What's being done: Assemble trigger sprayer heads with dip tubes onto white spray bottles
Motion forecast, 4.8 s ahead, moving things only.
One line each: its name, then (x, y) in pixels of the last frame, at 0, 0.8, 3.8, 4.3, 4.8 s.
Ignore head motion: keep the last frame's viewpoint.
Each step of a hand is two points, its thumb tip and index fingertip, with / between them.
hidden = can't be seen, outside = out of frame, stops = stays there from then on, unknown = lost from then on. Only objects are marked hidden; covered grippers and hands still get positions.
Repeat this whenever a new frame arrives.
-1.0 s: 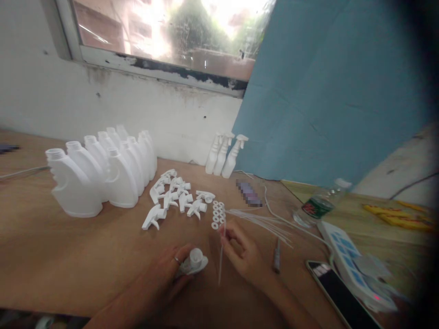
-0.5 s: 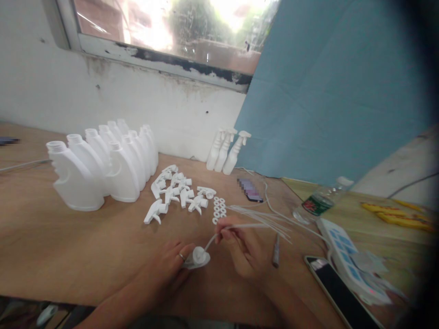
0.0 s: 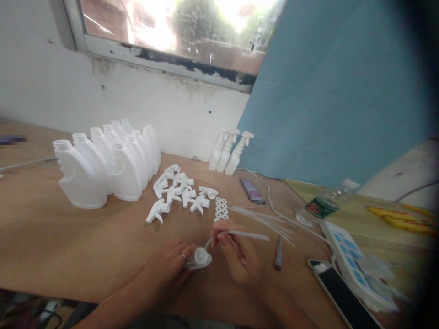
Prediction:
white trigger sprayer head: (199, 259) (200, 259) (193, 261) (197, 254) (263, 247)
clear dip tube: (235, 233) (255, 253) (197, 220) (204, 199) (218, 197)
white plastic bottle: (81, 178) (81, 178) (81, 178) (81, 178) (102, 192)
right hand: (222, 239)/(213, 228) (227, 252)/(217, 241) (202, 269)/(200, 238) (201, 271)/(195, 245) (248, 247)/(246, 233)

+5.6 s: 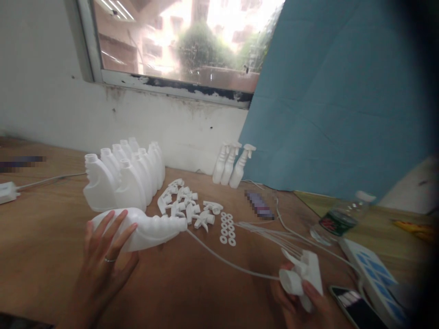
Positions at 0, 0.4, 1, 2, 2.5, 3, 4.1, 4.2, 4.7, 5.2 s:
white trigger sprayer head: (303, 275) (299, 274) (275, 267) (257, 279) (254, 277) (255, 279) (248, 289) (251, 293) (280, 288) (256, 185)
clear dip tube: (228, 263) (232, 266) (246, 274) hidden hidden hidden hidden hidden hidden hidden
white plastic bottle: (136, 230) (140, 233) (185, 275) (185, 279) (186, 279) (187, 280) (162, 278) (162, 281) (197, 280) (208, 231)
left hand: (134, 244)/(137, 225) (135, 248)/(142, 229) (161, 287)/(187, 265) (164, 293)/(189, 268) (165, 294)/(190, 268) (166, 294)/(191, 269) (213, 312)/(217, 262) (217, 299)/(221, 270) (175, 287)/(180, 258) (188, 280)/(195, 268)
right hand: (300, 274)/(293, 272) (294, 273)/(291, 270) (271, 276)/(263, 267) (239, 278)/(242, 262) (237, 277)/(244, 257) (239, 279)/(242, 262) (228, 293)/(229, 268) (228, 298)/(229, 270) (254, 290)/(257, 272) (201, 282)/(212, 236)

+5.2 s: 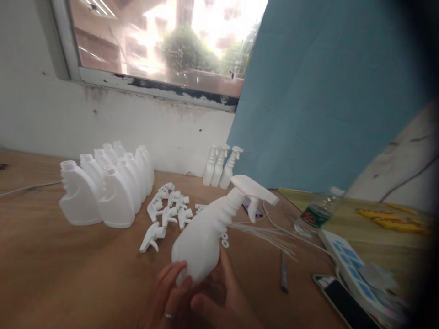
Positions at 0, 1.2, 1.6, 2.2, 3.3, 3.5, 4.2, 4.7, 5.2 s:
white trigger sprayer head: (252, 192) (205, 149) stops
white plastic bottle: (203, 238) (201, 168) (200, 166) (200, 172) stops
white trigger sprayer head: (152, 237) hidden hidden (179, 269) (192, 279) stops
white ring gasket: (217, 242) (217, 242) (217, 242) (216, 241) (194, 270) hidden hidden hidden hidden
clear dip tube: hidden hidden hidden hidden hidden hidden (262, 229) (278, 245) (246, 279)
right hand: (199, 293)/(207, 241) (197, 177)/(205, 171) (197, 176)/(207, 165) (222, 247)/(215, 241) (200, 292)/(193, 277) (198, 291)/(191, 276) (256, 225)/(251, 227) (259, 215)/(257, 216) (205, 265)/(201, 268)

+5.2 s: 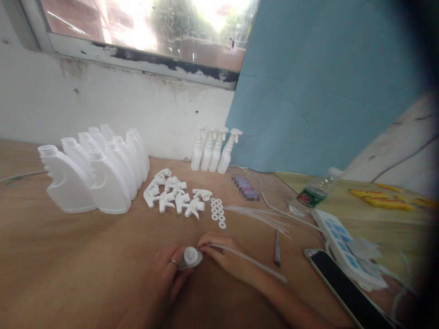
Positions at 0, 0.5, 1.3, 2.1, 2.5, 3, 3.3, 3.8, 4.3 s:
white trigger sprayer head: (191, 258) (192, 258) (189, 259) (242, 254) (286, 246) (292, 241) (296, 234) (303, 238) (250, 249)
clear dip tube: (244, 257) (225, 214) (237, 240) (220, 237) (211, 235) (217, 226) (234, 225) (238, 232) (231, 261)
white plastic bottle: (109, 186) (109, 186) (109, 186) (109, 186) (120, 187) (129, 196) (126, 258) (140, 276) (178, 289)
left hand: (186, 267)/(189, 251) (185, 268)/(190, 254) (187, 268)/(190, 256) (148, 215)/(125, 189) (128, 193)/(106, 180) (135, 205)/(115, 189) (119, 268)/(110, 237) (122, 287)/(125, 254) (153, 311)/(164, 272)
right hand: (203, 246)/(199, 248) (190, 240)/(195, 247) (189, 251)/(191, 262) (239, 262)/(241, 243) (286, 251)/(277, 229) (293, 250)/(281, 231) (303, 244)/(292, 229) (310, 247)/(296, 231) (250, 259)/(243, 245)

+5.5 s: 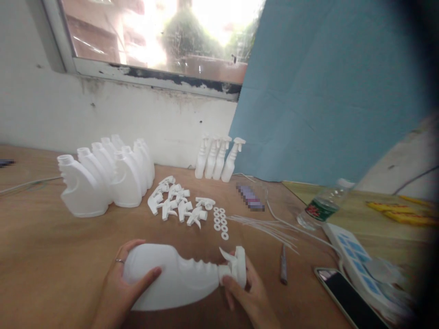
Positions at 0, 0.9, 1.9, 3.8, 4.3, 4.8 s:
white trigger sprayer head: (235, 268) (240, 274) (234, 279) hidden (238, 230) (189, 133)
white plastic bottle: (169, 277) (172, 281) (164, 285) (148, 283) (180, 242) (187, 159)
left hand: (157, 262)/(142, 243) (157, 263)/(142, 244) (133, 250)/(133, 247) (198, 301)/(204, 264) (159, 243)/(159, 214) (188, 165)/(179, 162)
right hand: (223, 272)/(225, 256) (229, 273)/(231, 254) (222, 291)/(216, 273) unknown

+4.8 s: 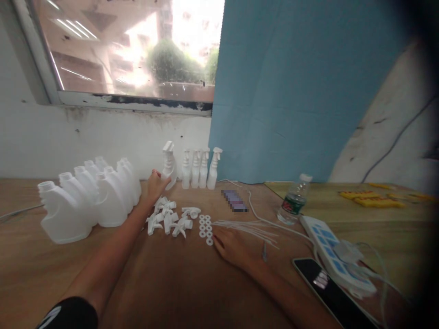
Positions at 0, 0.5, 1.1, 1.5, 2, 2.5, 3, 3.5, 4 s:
white trigger sprayer head: (168, 149) (179, 153) stops
white plastic bottle: (169, 173) (178, 175) stops
white trigger sprayer head: (191, 212) (191, 212) (191, 212) (194, 211) (196, 210) (179, 250) (183, 253) stops
white ring gasket: (209, 241) (210, 241) (210, 242) (209, 239) (214, 241) (179, 239) hidden hidden hidden
left hand: (170, 178)/(162, 176) (181, 178)/(172, 174) (180, 184)/(178, 182) (195, 216)/(196, 208) (194, 211)/(195, 208) (176, 240)/(184, 241) (180, 261)/(183, 248) (181, 265)/(186, 255) (178, 263)/(185, 250)
right hand: (214, 239)/(211, 241) (214, 243)/(208, 233) (212, 242)/(209, 241) (213, 241)/(206, 238) (213, 241)/(212, 238) (187, 249)/(176, 246) (187, 260)/(183, 247) (187, 260)/(181, 254) (228, 215)/(225, 217)

